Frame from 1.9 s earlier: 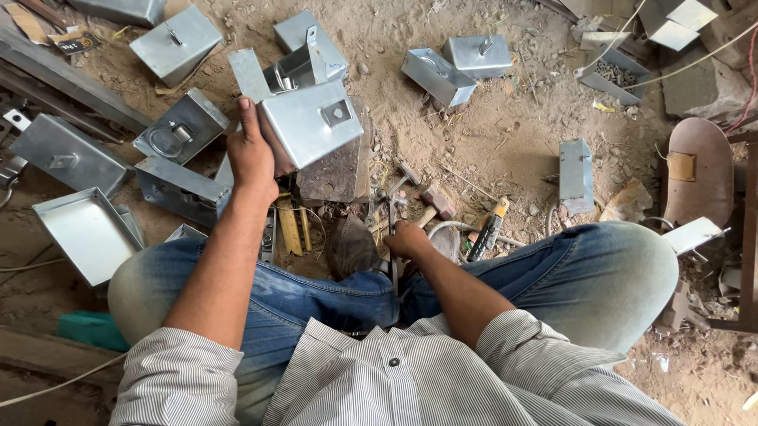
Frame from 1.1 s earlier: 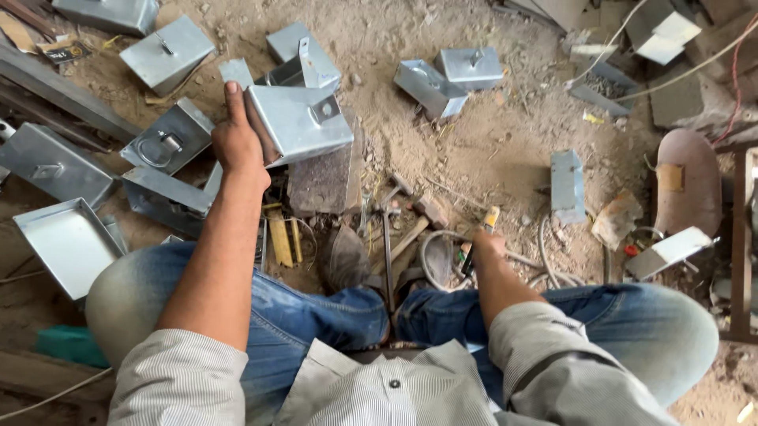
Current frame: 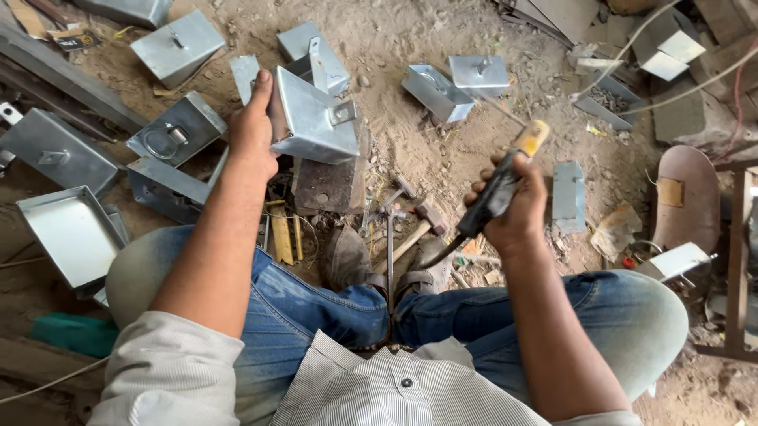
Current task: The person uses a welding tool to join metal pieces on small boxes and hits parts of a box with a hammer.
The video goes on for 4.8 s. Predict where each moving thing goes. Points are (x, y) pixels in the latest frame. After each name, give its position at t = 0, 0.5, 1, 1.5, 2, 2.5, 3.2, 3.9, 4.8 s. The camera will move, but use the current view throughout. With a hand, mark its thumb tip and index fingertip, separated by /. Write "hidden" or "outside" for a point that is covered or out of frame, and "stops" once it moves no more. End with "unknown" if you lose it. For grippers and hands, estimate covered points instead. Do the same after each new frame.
yellow and black welding electrode holder: (503, 180) (420, 189) (408, 195) (419, 188) (411, 194) (411, 193) (421, 194) (410, 195) (426, 187)
left hand: (262, 74)/(279, 90) (253, 80)/(269, 108) (253, 76)/(268, 102) (252, 81)/(268, 104) (254, 77)/(272, 98) (248, 80)/(273, 90) (252, 80)/(274, 100) stops
right hand: (515, 157)/(495, 155) (397, 218)/(426, 175) (394, 227)/(420, 190) (395, 216)/(423, 188) (391, 222)/(418, 193) (395, 226)/(420, 196) (399, 217)/(421, 172) (392, 223)/(415, 195) (404, 216)/(430, 169)

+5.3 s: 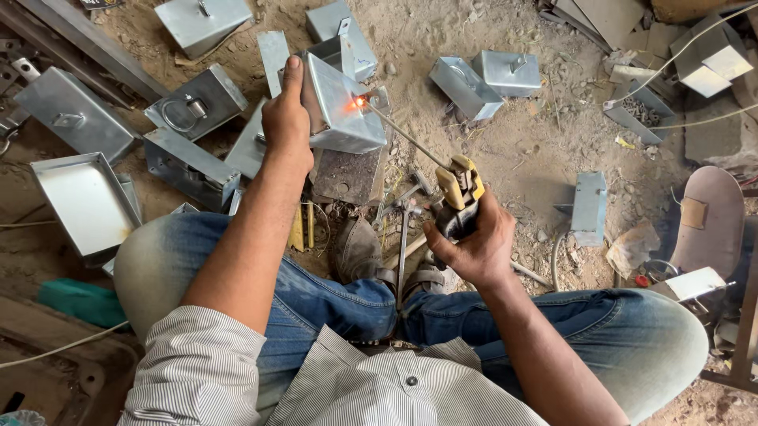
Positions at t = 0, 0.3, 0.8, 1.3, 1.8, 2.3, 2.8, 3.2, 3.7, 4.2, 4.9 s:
galvanized metal box with tab: (341, 108) (341, 103) (336, 108) (337, 106) (337, 114) (329, 128) (330, 124) (319, 135) stops
yellow and black welding electrode holder: (458, 199) (456, 197) (477, 200) (478, 199) (483, 201) (482, 199) (489, 193) (491, 209) (424, 206) (416, 204) (416, 208)
left hand: (291, 61)/(309, 86) (291, 61)/(309, 85) (292, 63)/(312, 86) (288, 60)/(306, 86) (278, 72)/(292, 87) (261, 87)/(277, 106) (261, 87)/(280, 101) (260, 103)/(286, 114) (258, 118)/(279, 131) (263, 119)/(289, 136) (265, 119)/(289, 140)
right hand: (429, 222)/(454, 185) (426, 225)/(451, 180) (438, 221)/(469, 181) (441, 221)/(469, 187) (441, 220)/(470, 194) (444, 218)/(472, 196) (445, 213)/(474, 195) (449, 226)/(470, 213) (392, 227)/(409, 214) (383, 229)/(400, 211) (383, 234)/(402, 215)

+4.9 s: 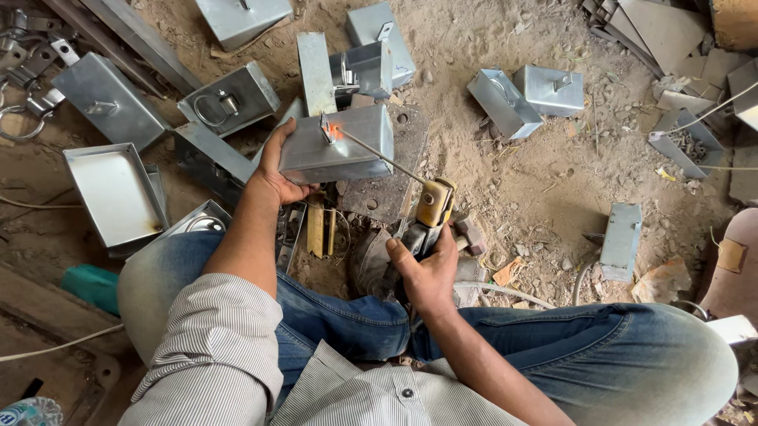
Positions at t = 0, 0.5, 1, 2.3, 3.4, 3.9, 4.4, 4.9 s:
galvanized metal box with tab: (336, 144) (336, 144) (338, 136) (341, 145) (349, 142) (361, 143) (360, 146) (363, 138)
yellow and black welding electrode holder: (428, 220) (426, 220) (424, 216) (430, 219) (464, 207) (486, 231) (467, 231) (470, 227)
left hand: (290, 122)/(311, 143) (291, 120)/(314, 134) (292, 121)/(318, 136) (294, 122)/(314, 140) (295, 118)/(315, 127) (300, 134)/(328, 130) (300, 142)/(324, 128) (303, 147)/(317, 143)
right hand: (392, 243)/(414, 226) (388, 245)/(411, 230) (393, 244)/(423, 214) (396, 243)/(417, 228) (423, 220)/(450, 212) (445, 250)/(471, 234) (428, 251)/(452, 232) (430, 245)/(454, 236)

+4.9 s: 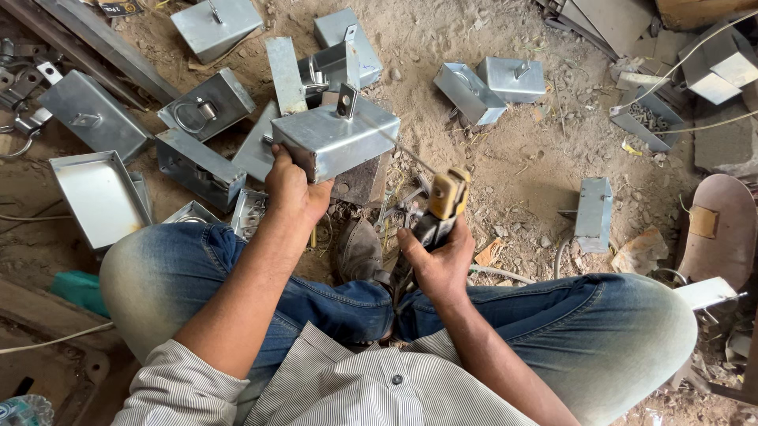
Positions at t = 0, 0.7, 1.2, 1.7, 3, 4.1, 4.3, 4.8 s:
yellow and black welding electrode holder: (441, 211) (433, 209) (440, 213) (432, 212) (433, 214) (430, 221) (435, 224) (427, 221)
left hand: (277, 150)/(291, 145) (273, 151)/(294, 137) (276, 154)/(294, 146) (274, 139)/(295, 138) (286, 133)/(304, 131) (284, 133)/(295, 127) stops
right hand: (404, 232)/(427, 221) (397, 235)/(420, 223) (399, 234)/(422, 216) (397, 237)/(418, 223) (401, 240)/(423, 223) (394, 247)/(416, 225) stops

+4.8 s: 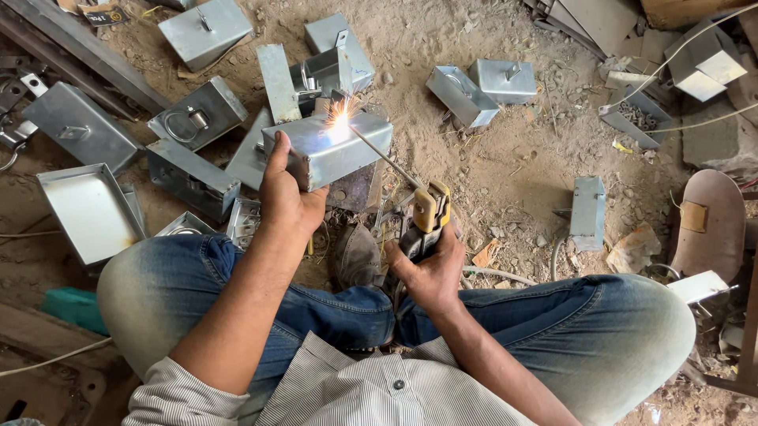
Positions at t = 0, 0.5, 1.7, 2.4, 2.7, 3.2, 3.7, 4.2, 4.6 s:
yellow and black welding electrode holder: (425, 221) (436, 218) (423, 224) (429, 222) (426, 223) (423, 224) (446, 220) (442, 219) (431, 220)
right hand: (389, 244)/(416, 219) (395, 241)/(422, 226) (387, 246)/(413, 225) (393, 245)/(417, 226) (392, 246)/(419, 211) (387, 247)/(412, 217) (404, 241)/(430, 228) (400, 242)/(425, 226) (393, 243)/(417, 214)

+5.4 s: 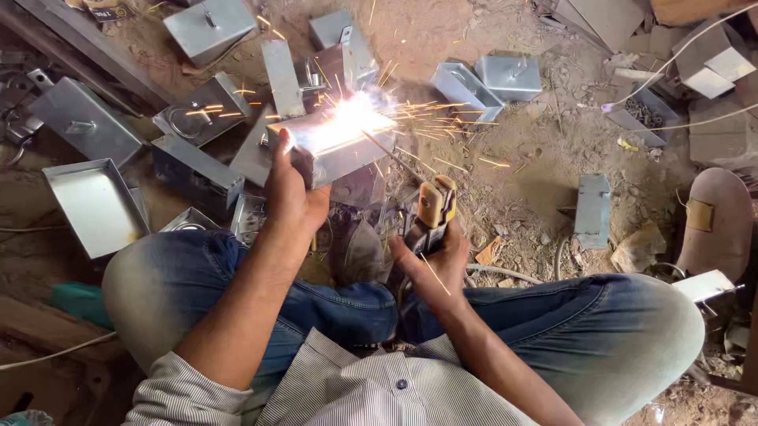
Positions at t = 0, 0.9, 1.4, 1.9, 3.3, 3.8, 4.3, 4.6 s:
galvanized metal box with tab: (333, 144) (341, 156) (320, 107) (321, 114) (332, 114) stops
yellow and black welding electrode holder: (431, 217) (481, 211) (463, 206) (439, 210) (430, 219) (423, 216) (420, 217) (426, 224)
left hand: (283, 139)/(298, 136) (314, 147)/(301, 144) (328, 140)/(292, 112) (317, 171)/(301, 146) (323, 169)/(309, 147) stops
right hand: (393, 238)/(418, 222) (435, 225)/(461, 214) (420, 226)/(445, 214) (400, 232)/(428, 211) (398, 238)/(420, 217) (392, 242)/(413, 225) stops

